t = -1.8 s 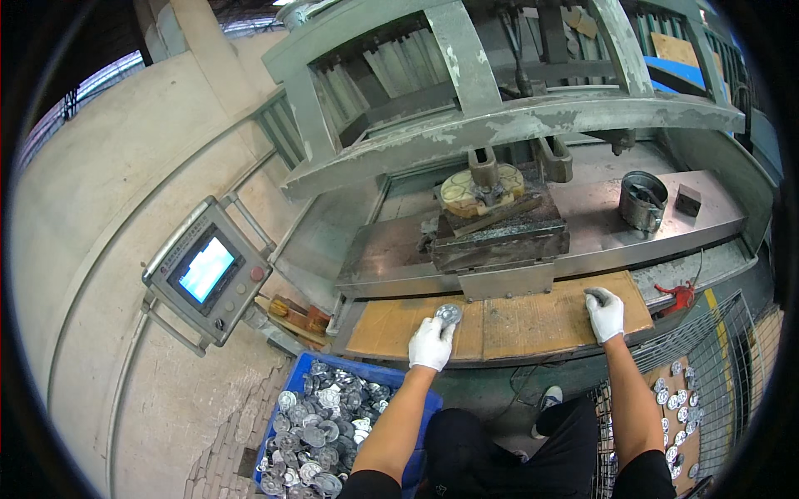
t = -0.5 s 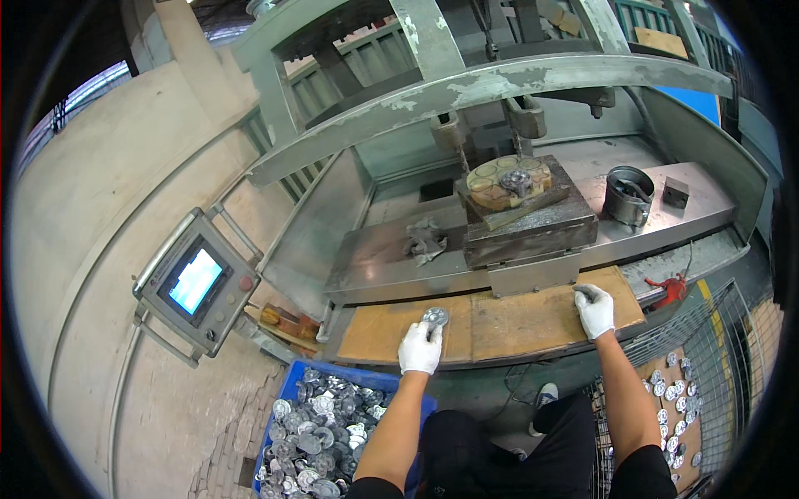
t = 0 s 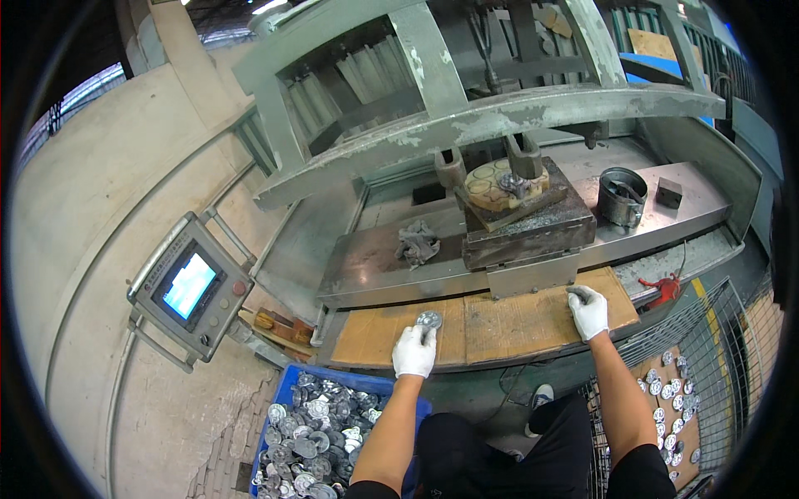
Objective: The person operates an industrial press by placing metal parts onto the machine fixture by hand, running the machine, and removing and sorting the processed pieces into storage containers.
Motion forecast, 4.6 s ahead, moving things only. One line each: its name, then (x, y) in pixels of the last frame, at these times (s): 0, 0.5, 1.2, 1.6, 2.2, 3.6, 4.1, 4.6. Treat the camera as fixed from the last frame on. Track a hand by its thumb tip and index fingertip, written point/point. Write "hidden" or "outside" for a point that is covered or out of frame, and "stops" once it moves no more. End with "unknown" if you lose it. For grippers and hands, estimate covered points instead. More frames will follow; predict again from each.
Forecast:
round metal disc: (513, 186) (513, 186) (513, 186) (513, 186) (513, 186) (513, 186) (496, 185) (633, 367)
round metal disc: (429, 321) (429, 320) (430, 320) (429, 321) (431, 321) (438, 320) (437, 321) (436, 305)
left hand: (433, 331)/(423, 334) (433, 331)/(423, 335) (433, 332)/(424, 335) (433, 331)/(426, 334) (433, 332)/(427, 334) (437, 332)/(432, 334) (437, 332)/(431, 335) (434, 322)/(428, 318)
right hand: (571, 297)/(568, 291) (571, 296)/(569, 291) (571, 296)/(568, 291) (571, 296)/(568, 291) (571, 296)/(568, 291) (478, 246)/(479, 238) (472, 193)/(487, 193) (636, 373)/(638, 374)

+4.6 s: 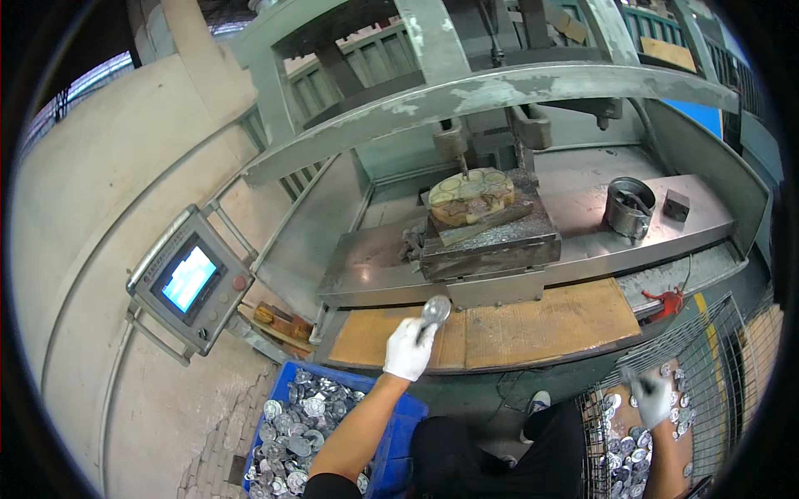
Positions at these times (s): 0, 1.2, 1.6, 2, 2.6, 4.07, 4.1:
round metal disc: (437, 308) (476, 199) (479, 198) (482, 195) (476, 200) stops
left hand: (435, 326)/(429, 322) (485, 204)/(473, 207) (485, 202)/(473, 204) (482, 209)/(472, 206) (340, 360)/(335, 352) (347, 429)/(345, 420) (347, 424)/(343, 415)
right hand: (634, 385)/(636, 386) (606, 332)/(606, 317) (573, 307)/(571, 296) stops

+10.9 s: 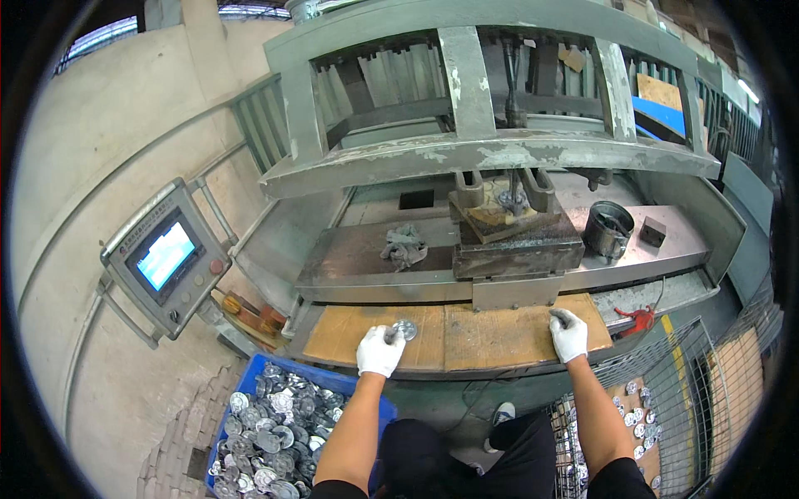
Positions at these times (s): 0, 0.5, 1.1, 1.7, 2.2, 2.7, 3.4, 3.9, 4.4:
round metal disc: (513, 201) (513, 201) (513, 201) (474, 204) (555, 275) (609, 480) hidden hidden hidden
red air blow gun: (642, 319) (642, 319) (642, 319) (642, 319) (642, 319) (642, 319) (643, 315) (660, 304) (503, 310)
right hand: (554, 318)/(553, 312) (554, 318)/(553, 311) (546, 309)/(546, 301) (469, 211)/(481, 207) (566, 296)/(570, 286) (598, 477)/(602, 483) (628, 309)/(629, 314) (640, 307)/(648, 295) (502, 320)/(512, 305)

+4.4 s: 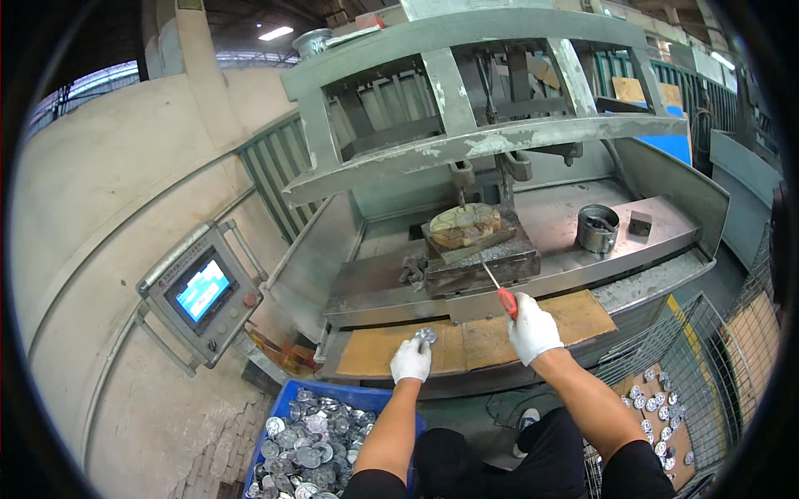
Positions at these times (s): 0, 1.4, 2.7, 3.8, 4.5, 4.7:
round metal disc: (426, 337) (426, 336) (431, 328) (475, 224) stops
red air blow gun: (507, 301) (586, 305) (643, 298) stops
left hand: (426, 343)/(420, 346) (423, 344)/(416, 346) (429, 341)/(424, 340) (477, 229)/(470, 228) (333, 393)/(328, 386) (335, 446)/(324, 439)
right hand: (510, 316)/(517, 302) (575, 315)/(583, 304) (637, 302)/(646, 286) (559, 317)/(556, 314) (564, 313)/(561, 310) (566, 312)/(563, 310)

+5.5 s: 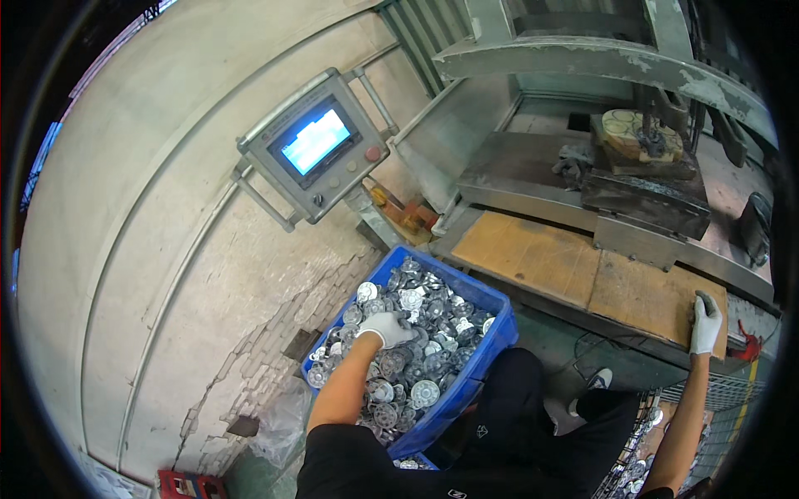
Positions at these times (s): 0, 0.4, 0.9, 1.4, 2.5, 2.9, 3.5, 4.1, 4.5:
handful of metal discs: (407, 331) (385, 309) (474, 247) (543, 253) stops
round metal disc: hidden hidden hidden hidden (576, 239) (593, 249) (578, 282) (589, 262) (589, 265)
left hand: (417, 336)/(400, 321) (396, 305)/(381, 303) (460, 216)/(469, 226) (563, 238)/(541, 235) (576, 247)/(578, 221) (605, 260)/(598, 236) (567, 294)/(565, 276) (591, 272)/(579, 267) (590, 271)/(578, 268)

